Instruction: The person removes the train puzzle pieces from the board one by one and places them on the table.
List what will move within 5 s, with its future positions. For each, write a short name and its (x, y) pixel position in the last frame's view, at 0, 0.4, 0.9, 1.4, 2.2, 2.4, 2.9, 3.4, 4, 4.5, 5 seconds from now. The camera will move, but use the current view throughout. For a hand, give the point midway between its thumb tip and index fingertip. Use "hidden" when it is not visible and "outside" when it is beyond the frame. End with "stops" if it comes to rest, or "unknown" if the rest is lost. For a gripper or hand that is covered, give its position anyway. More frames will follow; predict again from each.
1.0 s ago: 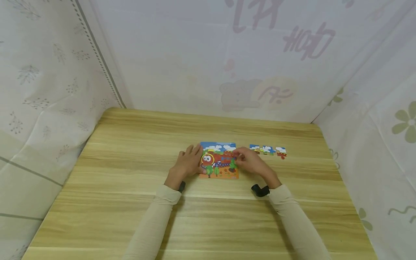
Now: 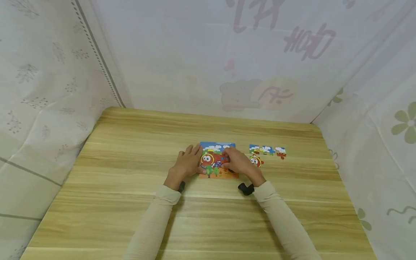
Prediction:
red train body puzzle piece with purple wheel: (218, 160) (219, 159) (219, 159) (220, 159) (239, 157) (245, 157) (257, 160) (265, 161) (269, 163) stops
right hand: (216, 161) (217, 160) (217, 157) (218, 157) (237, 156) (242, 156) (255, 160) (264, 161) (269, 162) stops

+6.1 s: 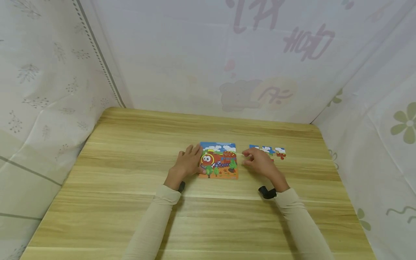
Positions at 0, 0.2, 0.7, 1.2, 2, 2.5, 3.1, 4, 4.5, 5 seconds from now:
red train carriage puzzle piece with blue windows: (230, 160) (230, 160) (230, 160) (230, 159) (230, 159) (229, 159) (228, 160) (244, 160) (263, 162) (278, 164)
right hand: (238, 160) (232, 160) (226, 162) (227, 161) (227, 161) (226, 160) (224, 165) (243, 163) (263, 163) (277, 164)

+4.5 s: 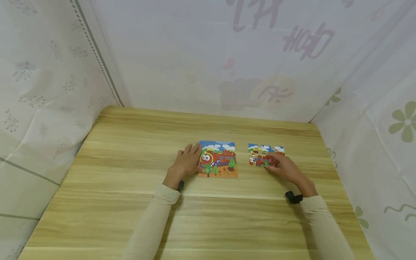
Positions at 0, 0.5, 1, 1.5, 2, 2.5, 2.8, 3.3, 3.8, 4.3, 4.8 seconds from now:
red train carriage puzzle piece with blue windows: (263, 161) (277, 162) (281, 164) stops
right hand: (262, 162) (276, 163) (283, 165) (282, 164) (266, 163) (240, 164) (224, 165) (206, 167) (203, 168) (204, 169) (205, 164)

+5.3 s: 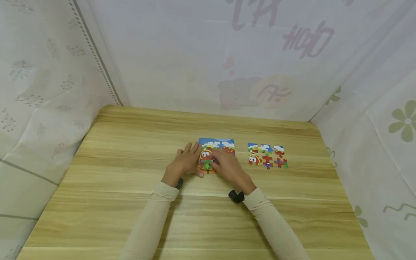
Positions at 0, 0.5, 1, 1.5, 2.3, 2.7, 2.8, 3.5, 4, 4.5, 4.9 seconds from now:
puzzle piece with green tree and train front: (206, 165) (225, 165) (241, 169) (252, 173) (255, 173) stops
right hand: (204, 162) (222, 164) (239, 169) (250, 172) (253, 173) (253, 173) (253, 173) (240, 167) (227, 165) (214, 167) (214, 167)

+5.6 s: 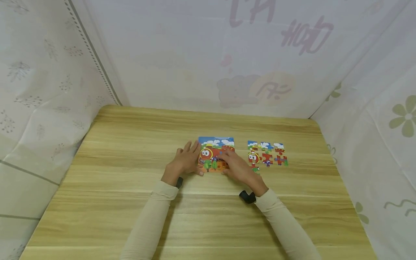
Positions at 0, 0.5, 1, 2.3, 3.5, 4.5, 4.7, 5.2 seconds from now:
orange puzzle piece with small green tree: (218, 165) (218, 165) (218, 165) (244, 165) (269, 172) stops
right hand: (214, 165) (214, 164) (215, 163) (241, 165) (267, 170) (269, 172) (269, 172) (260, 167)

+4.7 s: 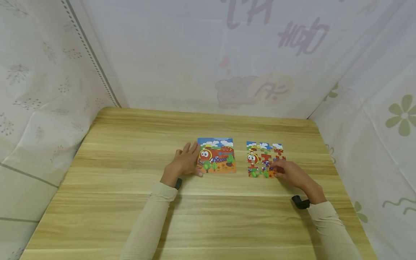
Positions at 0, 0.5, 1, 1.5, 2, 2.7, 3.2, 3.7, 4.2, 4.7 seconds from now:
orange corner puzzle piece with bush: (229, 166) (229, 166) (229, 166) (229, 166) (229, 166) (229, 165) (229, 165) (232, 164) (250, 164) (267, 167)
right hand: (268, 172) (259, 168) (241, 168) (226, 166) (222, 166) (222, 163) (223, 159) (228, 159) (247, 160) (262, 164)

